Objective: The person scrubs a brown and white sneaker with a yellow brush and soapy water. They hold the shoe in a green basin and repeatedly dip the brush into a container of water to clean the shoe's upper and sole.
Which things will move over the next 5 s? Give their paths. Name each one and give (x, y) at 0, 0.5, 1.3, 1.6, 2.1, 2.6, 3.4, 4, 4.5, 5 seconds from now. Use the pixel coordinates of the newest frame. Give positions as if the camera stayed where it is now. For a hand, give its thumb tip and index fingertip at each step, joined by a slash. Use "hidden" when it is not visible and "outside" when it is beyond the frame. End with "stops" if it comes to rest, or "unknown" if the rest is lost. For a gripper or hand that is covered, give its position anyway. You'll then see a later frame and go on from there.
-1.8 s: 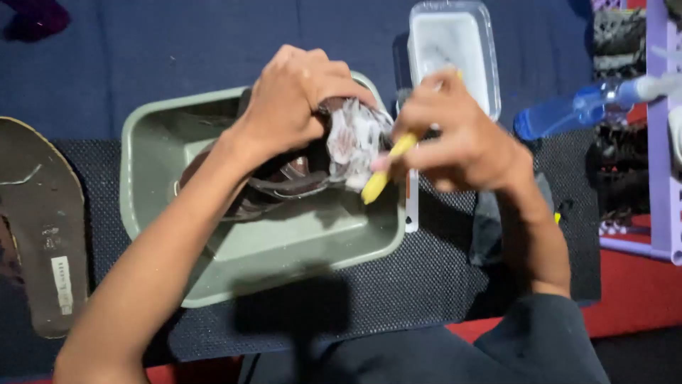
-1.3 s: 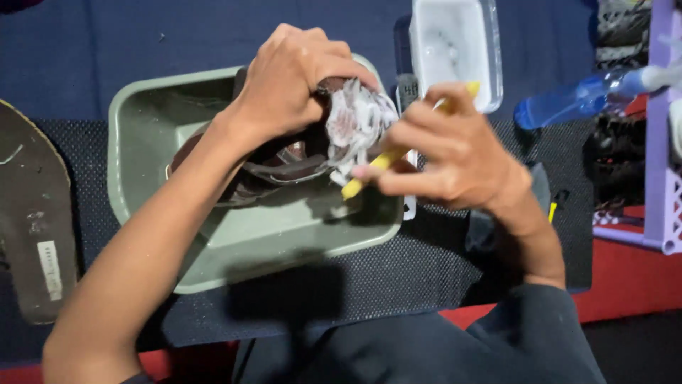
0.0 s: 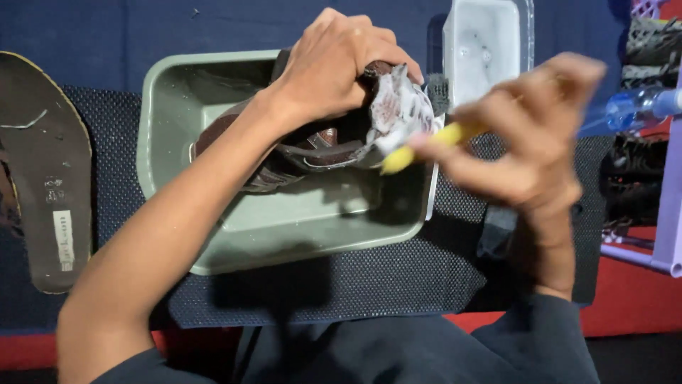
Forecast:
yellow brush: (460, 129) (425, 163) (455, 139) (431, 147) (451, 70) (454, 59) (453, 89) (460, 87) (469, 81) (462, 110)
left hand: (380, 71)/(419, 81) (363, 73)/(418, 80) (372, 74)/(421, 79) (359, 73)/(417, 83) (361, 71)/(418, 71) (355, 78)/(378, 74) (366, 87)/(408, 83) (368, 86)/(412, 86) (379, 73)/(411, 85) (387, 64)/(412, 73)
right hand: (398, 135)/(409, 138) (363, 168)/(356, 166) (378, 135)/(422, 127) (372, 145)/(367, 156) (463, 68)/(447, 103) (445, 60)/(444, 69) (455, 86)/(454, 108) (449, 100)/(447, 95) (460, 95)/(456, 79) (430, 120)/(443, 136)

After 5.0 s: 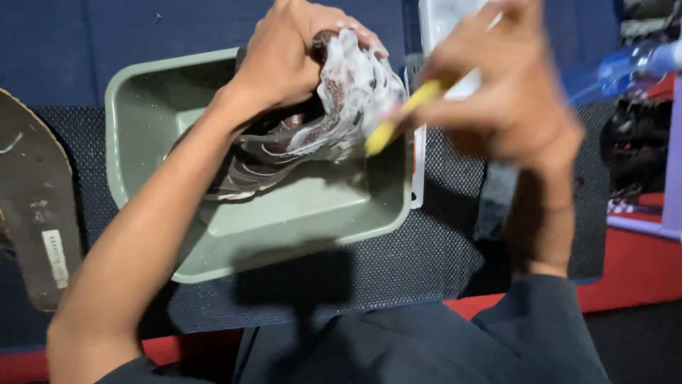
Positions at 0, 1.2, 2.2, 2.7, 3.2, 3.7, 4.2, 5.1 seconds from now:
yellow brush: (426, 94) (396, 96) (349, 133) (343, 111) (339, 115) (353, 131) (408, 82) (380, 115)
left hand: (349, 52)/(376, 59) (318, 41)/(353, 24) (301, 39)/(351, 17) (307, 39)/(348, 10) (301, 36)/(347, 15) (321, 30)/(348, 22) (319, 25)/(349, 21) (332, 22)/(350, 21)
right hand: (394, 107)/(410, 123) (348, 113)/(399, 96) (303, 133)/(315, 157) (310, 108)/(291, 115) (310, 113)/(291, 118) (310, 136)/(283, 135) (370, 100)/(415, 85) (340, 113)/(314, 133)

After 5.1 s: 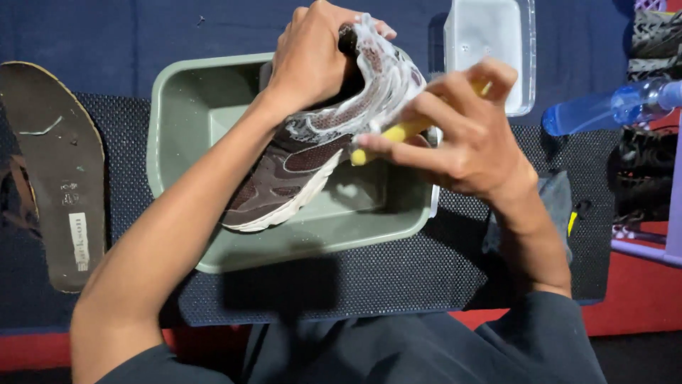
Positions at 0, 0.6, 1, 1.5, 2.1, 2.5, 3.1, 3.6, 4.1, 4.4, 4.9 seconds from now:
yellow brush: (418, 124) (462, 79) (549, 59) (532, 105) (526, 118) (530, 113) (541, 112) (531, 107) (548, 104) (555, 101) (552, 108)
right hand: (379, 119)/(355, 136) (429, 87)/(425, 90) (542, 72)/(541, 29) (531, 114)/(534, 96) (525, 131)/(532, 100) (537, 125)/(532, 100) (537, 123)/(536, 91) (536, 118)/(527, 99) (556, 109)/(544, 91) (555, 106)/(554, 82) (549, 113)/(552, 87)

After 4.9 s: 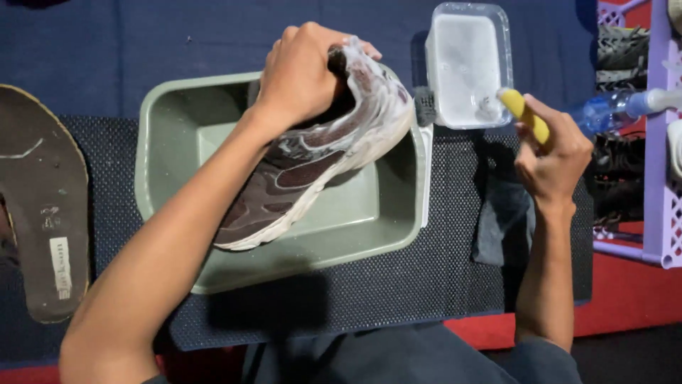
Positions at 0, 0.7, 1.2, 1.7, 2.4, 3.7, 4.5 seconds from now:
yellow brush: (530, 118) (509, 112) (429, 104) (406, 136) (440, 107) (370, 149) (401, 134)
left hand: (356, 57)/(376, 59) (352, 59)/(371, 57) (346, 60)/(372, 61) (352, 60)/(372, 61) (351, 65)/(369, 60) (346, 58)/(364, 52) (345, 64)/(335, 80)
right hand: (527, 124)/(528, 99) (503, 112)/(508, 95) (427, 119)/(419, 91) (387, 152)/(402, 134) (413, 115)/(445, 105) (341, 155)/(333, 174) (357, 134)/(357, 147)

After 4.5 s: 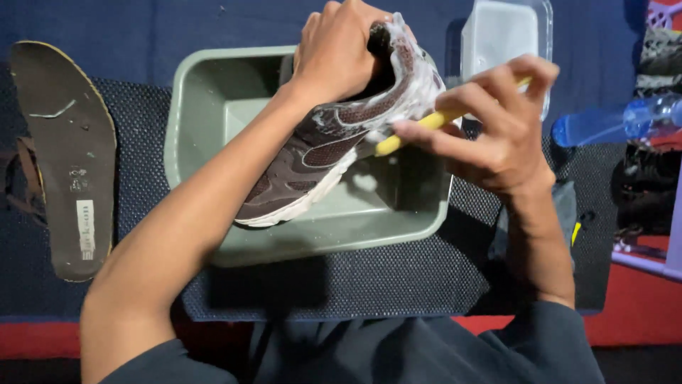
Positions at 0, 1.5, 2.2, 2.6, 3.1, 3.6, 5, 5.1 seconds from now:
yellow brush: (442, 117) (385, 142) (400, 130) (389, 139) (390, 139) (392, 133) (357, 162) (388, 136)
left hand: (384, 43)/(373, 58) (384, 44)/(393, 50) (377, 47)/(414, 39) (383, 38)/(411, 34) (383, 41)/(411, 39) (376, 39)/(412, 35) (366, 44)/(413, 40) (368, 47)/(390, 52)
right hand: (395, 115)/(395, 127) (358, 142)/(347, 159) (379, 120)/(355, 135) (353, 144)/(371, 162) (373, 135)/(352, 152) (362, 137)/(348, 139) (317, 177)/(349, 184) (355, 155)/(349, 152)

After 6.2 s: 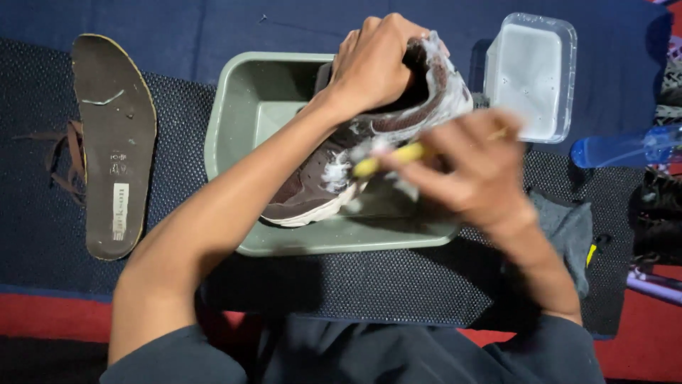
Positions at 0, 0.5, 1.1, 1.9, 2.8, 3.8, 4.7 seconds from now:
yellow brush: (421, 150) (476, 126) (446, 143) (464, 134) (507, 97) (487, 108) (461, 113)
left hand: (403, 64)/(421, 69) (409, 51)/(442, 49) (413, 48)/(443, 45) (407, 52)/(443, 46) (431, 45)/(447, 43) (427, 52)/(444, 48) (411, 53)/(442, 44)
right hand: (390, 145)/(378, 146) (417, 139)/(417, 139) (404, 148)/(405, 157) (431, 133)/(409, 143) (506, 114)/(494, 113) (460, 116)/(438, 121) (438, 108)/(419, 109)

